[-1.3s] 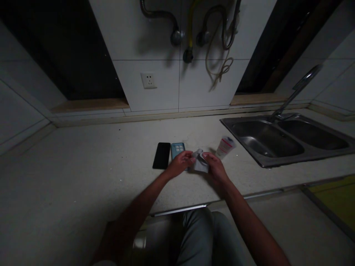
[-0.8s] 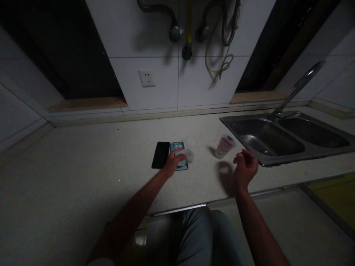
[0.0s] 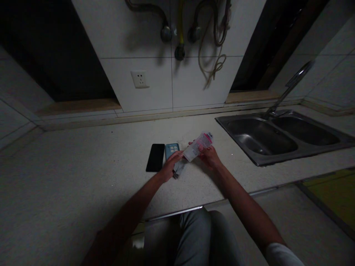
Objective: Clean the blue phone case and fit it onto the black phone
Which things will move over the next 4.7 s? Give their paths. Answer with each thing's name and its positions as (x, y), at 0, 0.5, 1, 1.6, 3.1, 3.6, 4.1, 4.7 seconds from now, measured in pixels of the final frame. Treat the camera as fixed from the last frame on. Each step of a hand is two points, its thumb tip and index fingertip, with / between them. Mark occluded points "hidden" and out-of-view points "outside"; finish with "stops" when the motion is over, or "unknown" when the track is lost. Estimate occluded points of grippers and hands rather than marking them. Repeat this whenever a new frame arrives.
white cleaning wipe: (179, 167) (184, 171) (184, 176) (184, 161) (186, 166) (184, 165) (183, 167) (180, 171)
clear bottle with pink label: (198, 147) (197, 151) (200, 150) (211, 143) (203, 151) (206, 147) (200, 153) (200, 154)
left hand: (183, 154)/(184, 153) (191, 161)/(191, 164) (193, 168)/(194, 165) (183, 162)/(183, 149) (185, 171)/(189, 155) (186, 160)/(188, 153) (187, 162)/(189, 154) (185, 165)/(190, 154)
right hand: (199, 147)/(196, 142) (196, 151)/(194, 150) (206, 145)/(199, 146) (213, 140)/(211, 138) (198, 151)/(199, 148) (211, 143)/(206, 141) (192, 157)/(196, 149) (191, 158)/(194, 148)

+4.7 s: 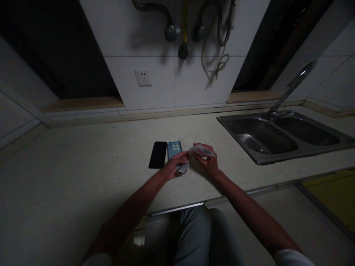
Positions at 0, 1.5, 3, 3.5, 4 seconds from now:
blue phone case: (175, 151) (175, 151) (176, 159) (180, 161) (177, 162)
white cleaning wipe: (183, 168) (181, 154) (183, 156) (195, 144) (179, 154)
clear bottle with pink label: (202, 151) (213, 143) stops
left hand: (188, 162)/(192, 152) (178, 148)/(180, 143) (178, 152)/(181, 148) (175, 145)/(187, 148) (174, 144)/(186, 146)
right hand: (193, 155)/(196, 146) (181, 152)/(182, 145) (185, 154)/(185, 153) (192, 145)/(193, 145) (177, 161)/(170, 158)

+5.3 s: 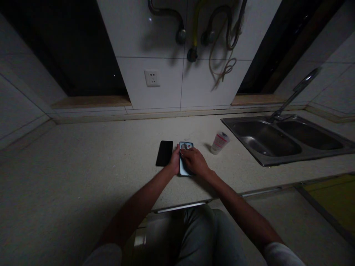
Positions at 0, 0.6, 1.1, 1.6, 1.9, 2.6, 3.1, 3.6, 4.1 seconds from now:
white cleaning wipe: (184, 150) (193, 151) (191, 159) (189, 168) (190, 150) (184, 152) (194, 159) (205, 167) (193, 145)
right hand: (183, 156)/(179, 156) (193, 159)/(187, 156) (182, 158)/(175, 158) (193, 174)/(185, 173) (193, 154)/(188, 153) (185, 149)/(181, 150) (191, 155)/(191, 156) (199, 151)/(196, 154) (197, 146)/(190, 138)

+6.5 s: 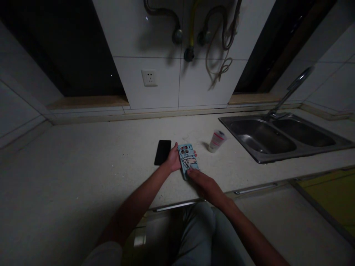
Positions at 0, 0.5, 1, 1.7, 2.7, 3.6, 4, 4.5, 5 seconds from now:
blue phone case: (189, 160) (186, 160) (187, 158) (185, 160) (187, 165) (186, 168) (187, 162) (188, 158) (199, 161)
white cleaning wipe: hidden hidden hidden (192, 165) hidden (190, 151) (189, 167) hidden hidden
left hand: (177, 143)/(191, 147) (177, 143)/(191, 146) (178, 143)/(191, 147) (175, 144)/(189, 147) (181, 145)/(194, 149) (179, 144)/(191, 149) (180, 145)/(192, 147) (188, 146)/(188, 144) (173, 147)/(167, 138)
right hand: (196, 183)/(186, 172) (194, 178)/(186, 165) (181, 179)/(172, 176) (196, 179)/(185, 174) (202, 159)/(193, 154) (185, 161)/(176, 157) (192, 180)/(181, 177) (185, 171)/(186, 161) (205, 160)/(203, 159)

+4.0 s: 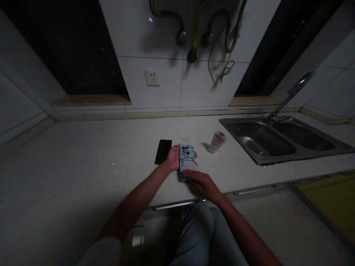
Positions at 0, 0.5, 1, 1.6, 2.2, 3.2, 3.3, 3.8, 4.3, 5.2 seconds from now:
blue phone case: (187, 161) (190, 158) (201, 161) (204, 159) stops
black phone: (163, 151) (163, 151) (167, 150) (167, 154) (179, 153) (182, 153) (182, 154) (183, 156) (182, 155) (183, 158)
white cleaning wipe: (189, 167) hidden hidden (204, 161) (202, 164) (184, 157) (185, 162) (184, 158) (183, 155) (185, 161)
left hand: (181, 145)/(192, 147) (189, 146)/(189, 144) (174, 147)/(168, 138) (177, 152)/(169, 146) (172, 141)/(183, 142) (173, 142)/(187, 143) (172, 142)/(187, 143) (175, 140)/(187, 142) (173, 142)/(187, 145) (177, 142)/(186, 142)
right hand: (192, 179)/(182, 176) (186, 170)/(187, 160) (205, 161)/(203, 160) (199, 160)/(197, 160) (197, 151)/(194, 151) (186, 173)/(173, 164) (189, 177)/(175, 170) (187, 150)/(177, 141) (185, 170)/(173, 159) (179, 148)/(173, 141)

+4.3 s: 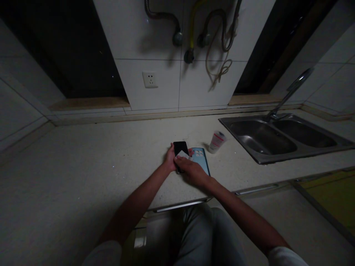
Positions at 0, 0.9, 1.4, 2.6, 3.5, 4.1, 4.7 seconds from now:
white cleaning wipe: (183, 156) (185, 162) (186, 165) (182, 140) (180, 153) (183, 151) (182, 148)
right hand: (185, 171)/(173, 161) (178, 149)/(172, 142) (187, 180)/(176, 170) (186, 146)/(180, 140) (184, 161)/(174, 156) (187, 160)/(178, 155) (178, 161)/(169, 153)

